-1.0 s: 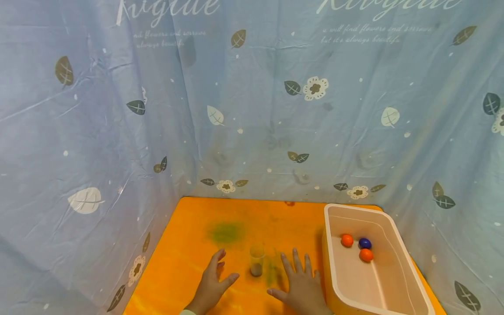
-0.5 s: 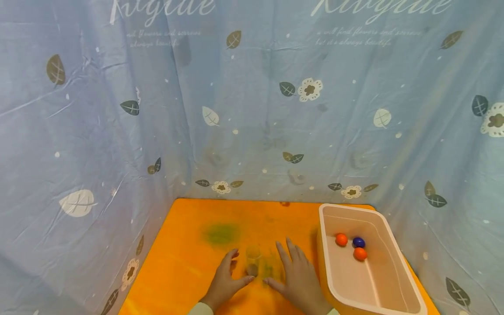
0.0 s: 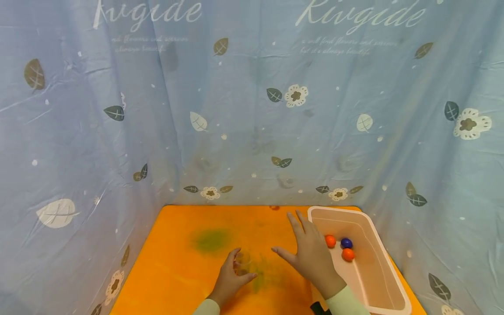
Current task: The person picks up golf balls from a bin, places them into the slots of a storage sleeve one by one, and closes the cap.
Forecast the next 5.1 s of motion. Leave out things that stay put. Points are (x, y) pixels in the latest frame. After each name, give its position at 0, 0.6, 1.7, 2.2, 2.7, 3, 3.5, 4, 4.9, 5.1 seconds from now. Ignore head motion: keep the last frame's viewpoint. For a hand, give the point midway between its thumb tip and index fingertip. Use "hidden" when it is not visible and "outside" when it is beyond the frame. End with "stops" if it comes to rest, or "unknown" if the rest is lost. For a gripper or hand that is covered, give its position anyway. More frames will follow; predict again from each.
clear plastic storage sleeve: (242, 264) (247, 264) (249, 251) (247, 252) (246, 254) (247, 254) (249, 256) (250, 255) (247, 259) (247, 259)
orange golf ball: (330, 242) (330, 242) hidden (323, 238) (323, 232) (325, 225) (327, 219) (325, 210) (308, 209) (303, 210)
left hand: (249, 261) (254, 255) (264, 258) (260, 258) (260, 260) (260, 261) stops
right hand: (282, 232) (321, 207) (321, 232) (325, 244) (324, 236) (324, 229) (326, 221) (323, 211) (305, 210) (299, 211)

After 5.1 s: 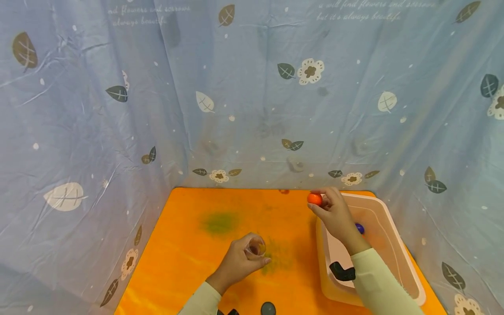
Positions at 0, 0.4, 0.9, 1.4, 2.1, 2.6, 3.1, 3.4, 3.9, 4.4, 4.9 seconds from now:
orange golf ball: (315, 199) (306, 203) (286, 216) (268, 232) (258, 244) (255, 245) (255, 247) (255, 248) stops
right hand: (311, 200) (302, 205) (284, 220) (264, 234) (256, 246) (258, 244) (267, 233) (277, 225) (291, 218) (308, 208) (324, 202)

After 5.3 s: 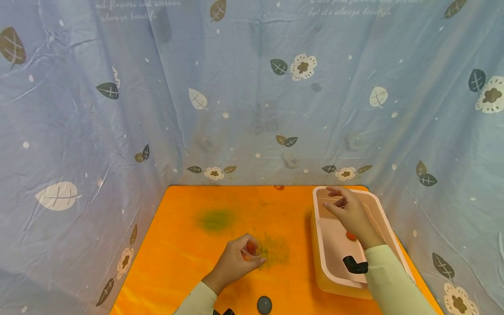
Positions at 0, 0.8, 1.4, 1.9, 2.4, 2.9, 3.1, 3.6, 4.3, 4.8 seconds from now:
orange golf ball: (351, 235) (351, 235) (351, 235) (351, 235) (344, 230) (344, 228) (344, 225) (345, 214) (344, 206) (339, 202)
right hand: (328, 197) (338, 203) (346, 220) (346, 231) (347, 239) (348, 237) (347, 233) (345, 217) (342, 206) (337, 201)

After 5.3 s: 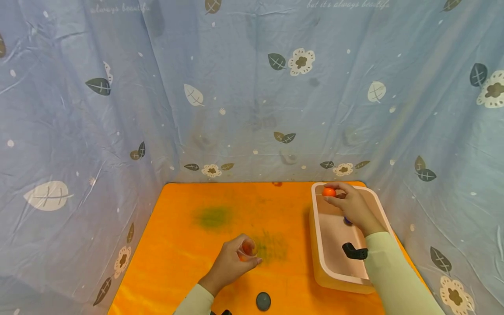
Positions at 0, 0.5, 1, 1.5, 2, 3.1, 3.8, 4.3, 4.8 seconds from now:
orange golf ball: (329, 192) (313, 192) (297, 203) (276, 220) (262, 236) (247, 253) stops
right hand: (326, 192) (311, 193) (295, 206) (274, 224) (259, 240) (254, 246) (259, 241) (264, 234) (275, 222)

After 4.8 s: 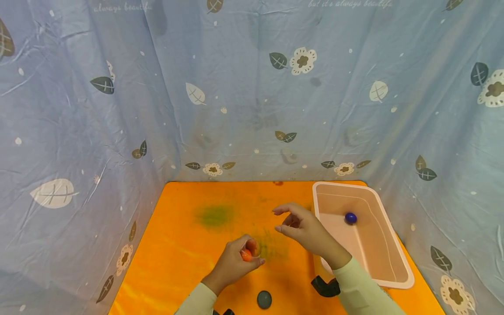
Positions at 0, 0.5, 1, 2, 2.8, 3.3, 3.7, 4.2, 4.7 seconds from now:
blue golf ball: (350, 218) (350, 218) (350, 218) (350, 218) hidden hidden (340, 226) (340, 224) (344, 213)
right hand: (276, 222) (293, 207) (310, 199) (336, 194) (343, 208) (343, 218) (343, 233) (342, 232) (345, 217)

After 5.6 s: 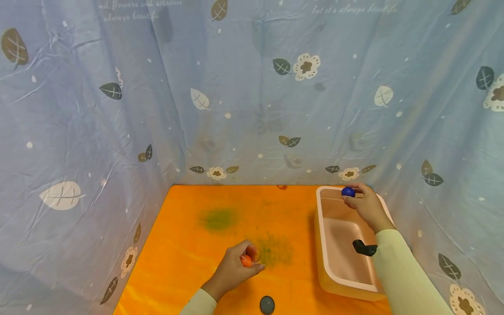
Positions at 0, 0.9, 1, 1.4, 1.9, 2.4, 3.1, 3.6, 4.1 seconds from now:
blue golf ball: (348, 192) (337, 188) (333, 187) (317, 186) (301, 199) (285, 213) (263, 239) (258, 248) (252, 256)
right hand: (346, 192) (335, 187) (331, 186) (315, 187) (299, 200) (282, 216) (260, 242) (255, 251) (255, 253)

